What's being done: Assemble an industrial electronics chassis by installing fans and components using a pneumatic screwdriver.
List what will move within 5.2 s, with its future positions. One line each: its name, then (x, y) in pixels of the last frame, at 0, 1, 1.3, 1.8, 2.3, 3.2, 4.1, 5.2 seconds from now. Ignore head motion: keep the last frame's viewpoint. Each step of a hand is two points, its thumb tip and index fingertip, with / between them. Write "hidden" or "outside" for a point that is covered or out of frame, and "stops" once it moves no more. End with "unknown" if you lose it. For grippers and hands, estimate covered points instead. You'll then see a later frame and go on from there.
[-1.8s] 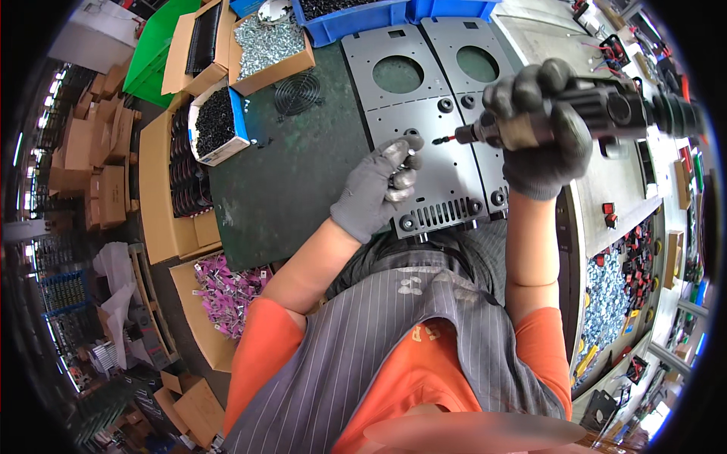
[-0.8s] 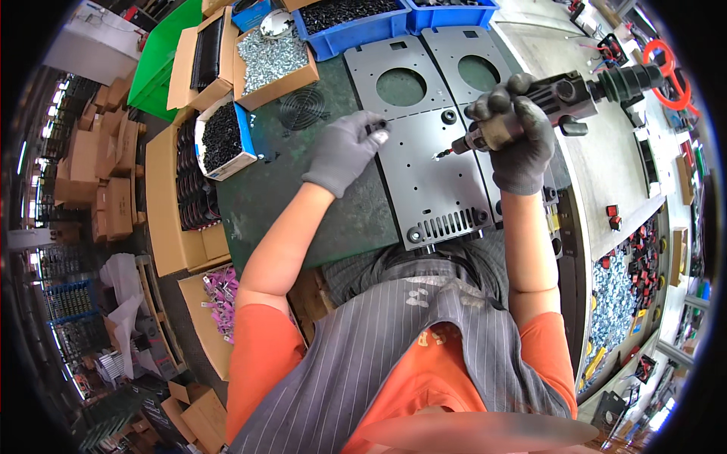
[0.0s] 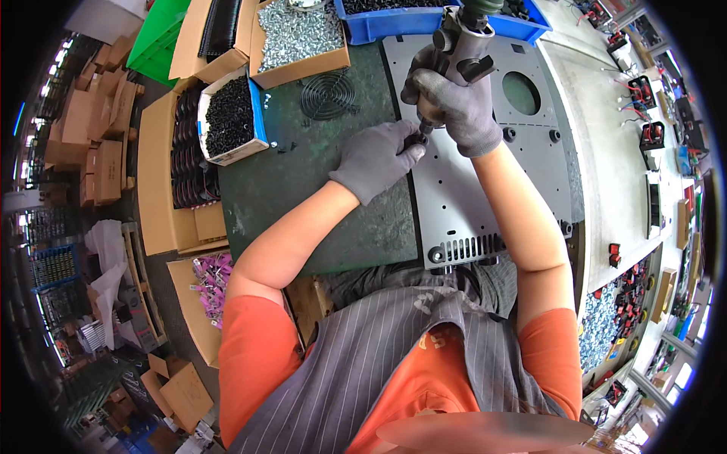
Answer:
pneumatic screwdriver: (457, 62) (585, 234) (578, 244) (560, 257) (556, 256) (601, 267) (602, 138) (545, 57)
left hand: (420, 149)/(413, 139) (287, 5)/(290, 3) (247, 33)/(254, 17) (240, 122)/(234, 107) (220, 107)/(224, 98) (450, 187)/(468, 200) (445, 194)/(461, 174) (445, 187)/(461, 172)
right hand: (422, 78)/(418, 67) (569, 268)/(559, 203) (563, 277)/(557, 218) (536, 287)/(542, 232) (538, 281)/(542, 226) (606, 287)/(631, 242) (604, 123)/(611, 93) (520, 54)/(523, 34)

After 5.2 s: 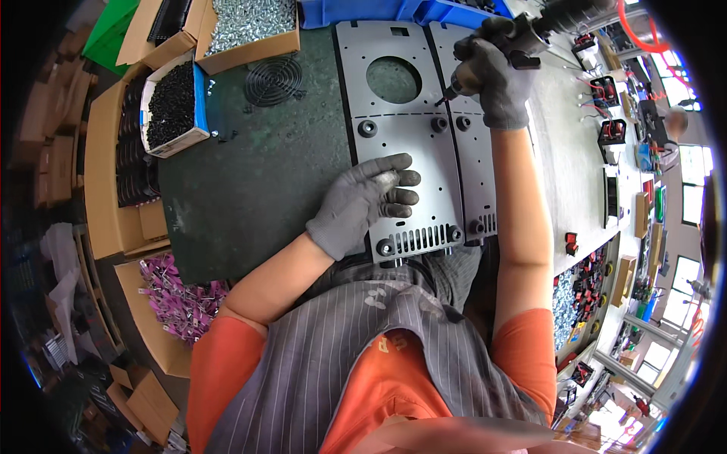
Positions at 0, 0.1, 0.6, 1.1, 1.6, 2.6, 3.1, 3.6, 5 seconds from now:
pneumatic screwdriver: (508, 48) (512, 42) (598, 262) (597, 276) (592, 153) (579, 88) (598, 101) (577, 282) (552, 263)
left hand: (393, 178)/(410, 162) (393, 173)/(409, 158) (429, 170)/(437, 207) (453, 186)/(450, 222) (444, 183)/(459, 186) (447, 194)/(461, 194) (442, 190)/(457, 193) (437, 180)/(450, 181) (349, 110)/(346, 91)
right hand: (481, 43)/(487, 24) (489, 41)/(496, 21) (596, 270)/(628, 224) (591, 285)/(617, 251) (604, 143)/(608, 122) (565, 74)/(574, 66) (578, 85)/(588, 74) (567, 272)/(581, 264) (413, 83)/(438, 56)

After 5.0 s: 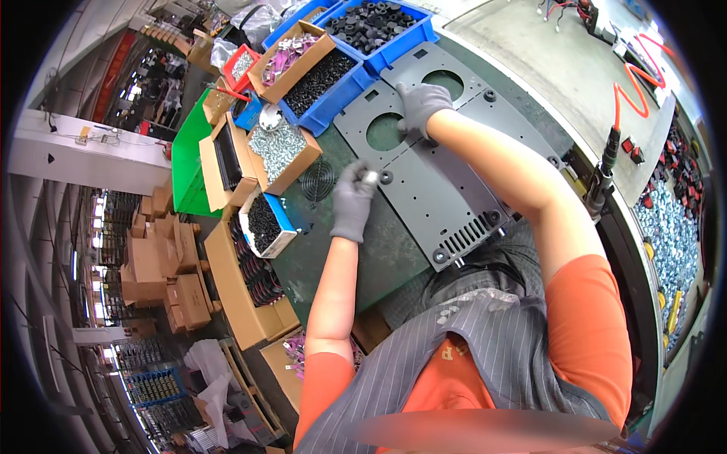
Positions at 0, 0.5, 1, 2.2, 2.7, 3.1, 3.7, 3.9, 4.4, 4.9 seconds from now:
gray metal chassis: (418, 182) (442, 187) (406, 140) (413, 155) (430, 155) stops
gray metal chassis: (483, 117) (549, 152) (477, 55) (470, 108) (467, 101) stops
red rocker switch: (637, 157) (637, 157) (637, 157) (637, 157) (637, 157) (637, 154) (583, 120) (550, 94) (536, 78) (553, 81)
left hand: (375, 173)/(369, 160) (362, 117)/(380, 115) (415, 81)/(370, 50) (437, 224)/(424, 208) (347, 191)/(345, 169) (391, 104)/(393, 80) (540, 94)/(522, 72) (542, 113)/(507, 88) (540, 93)/(507, 84) (532, 87)/(498, 86)
right hand: (406, 124)/(410, 91) (476, 71)/(444, 39) unknown

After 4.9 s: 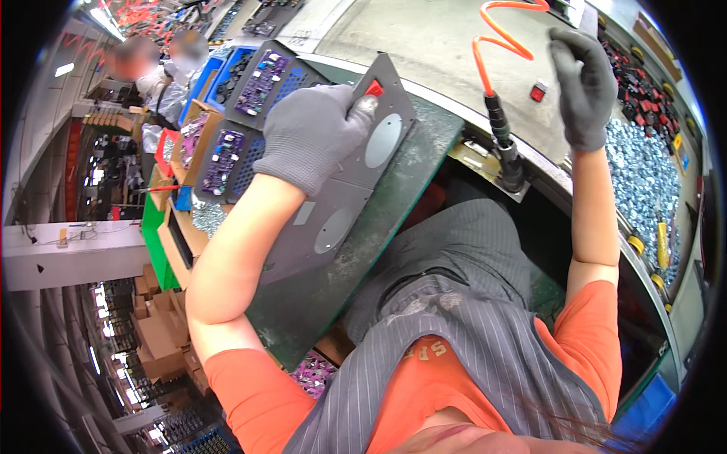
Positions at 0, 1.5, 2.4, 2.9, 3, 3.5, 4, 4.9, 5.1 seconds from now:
red rocker switch: (537, 92) (311, 211) (283, 216) (258, 288) stops
left hand: (373, 99)/(346, 112) (318, 236)/(299, 218) (314, 214)/(296, 213) (220, 329)/(225, 331) (242, 360)/(248, 362) (273, 327)/(274, 332) (278, 313)/(272, 318) (232, 355)/(227, 360) (223, 370)/(219, 373)
right hand: (561, 47)/(559, 31) (333, 205)/(336, 188) (333, 196)/(327, 161) (331, 157)/(357, 128) (332, 160)/(358, 131) (465, 52)/(459, 50) (447, 53)/(453, 44) (339, 160)/(381, 147) (348, 156)/(389, 142)

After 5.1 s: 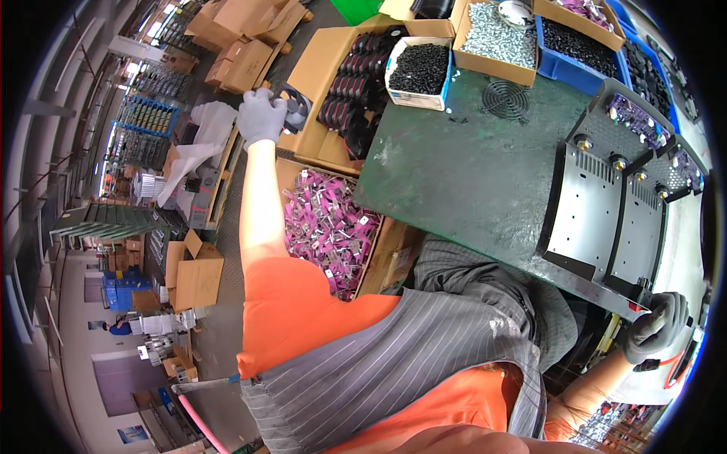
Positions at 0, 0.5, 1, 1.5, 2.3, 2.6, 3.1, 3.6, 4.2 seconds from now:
pneumatic screwdriver: (637, 363) (637, 363) (637, 363) (637, 363) (637, 363) (637, 363) (637, 363) (588, 386) (590, 413)
gray metal chassis: (585, 208) (585, 208) (585, 208) (585, 208) (587, 199) (594, 185) stops
gray metal chassis: (638, 235) (638, 235) (638, 235) (638, 235) (634, 231) (643, 221) stops
black cooling fan: (291, 108) (557, 142) (593, 234) (634, 248) (642, 256) stops
black cooling fan: (292, 120) (529, 162) (586, 215) stops
left hand: (280, 99)/(271, 96) (538, 117)/(541, 105) (597, 215)/(589, 197) (638, 231)/(634, 211) (531, 259)/(559, 218) (549, 248)/(573, 207) (449, 119)/(452, 110) (465, 125)/(464, 121) (528, 217)/(537, 221)
right hand: (667, 302)/(658, 308) (664, 304)/(668, 289) (622, 416)/(630, 392) (618, 384)/(612, 366) (657, 313)/(657, 286) (659, 292)/(667, 285) (648, 392)/(653, 375) (586, 382)/(599, 366) (563, 431)/(575, 410)

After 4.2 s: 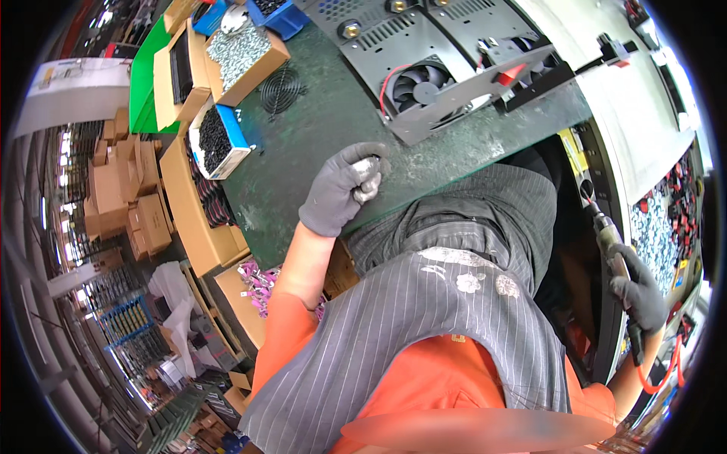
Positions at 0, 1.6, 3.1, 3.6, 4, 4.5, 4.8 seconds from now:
pneumatic screwdriver: (618, 263) (482, 239) (528, 250) (555, 209) (551, 199) (548, 195) (546, 190)
round wire fan grille: (281, 90) (281, 90) (458, 163) (482, 106) (483, 104) (475, 112) (471, 116)
left hand: (371, 160)/(386, 151) (316, 113)/(294, 83) (451, 176)/(448, 160) (448, 143)/(463, 111) (469, 149)/(482, 117) (386, 83)/(382, 74) (398, 74)/(385, 68)
right hand: (616, 283)/(613, 249) (484, 283)/(467, 220) (521, 291)/(510, 222) (554, 255)/(540, 182) (560, 251)/(543, 182) (558, 241)/(545, 183) (561, 244)/(545, 185)

